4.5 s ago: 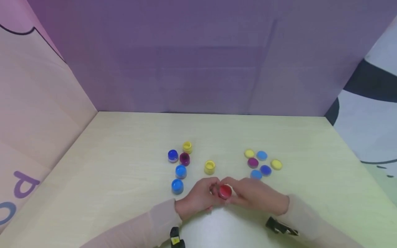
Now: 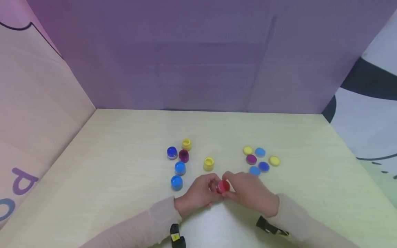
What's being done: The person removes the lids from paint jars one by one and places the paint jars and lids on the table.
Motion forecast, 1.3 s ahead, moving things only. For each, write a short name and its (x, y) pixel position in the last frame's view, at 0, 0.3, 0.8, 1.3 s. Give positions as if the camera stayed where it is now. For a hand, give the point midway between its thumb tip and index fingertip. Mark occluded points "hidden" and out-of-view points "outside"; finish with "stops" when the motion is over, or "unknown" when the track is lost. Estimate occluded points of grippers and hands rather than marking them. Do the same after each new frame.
red paint jar: (221, 189) (221, 188) (221, 185) (213, 182)
red jar lid: (224, 185) (224, 185) (242, 180) (267, 176)
left hand: (226, 191) (226, 190) (224, 189) (217, 185)
right hand: (224, 189) (225, 186) (243, 182) (266, 177)

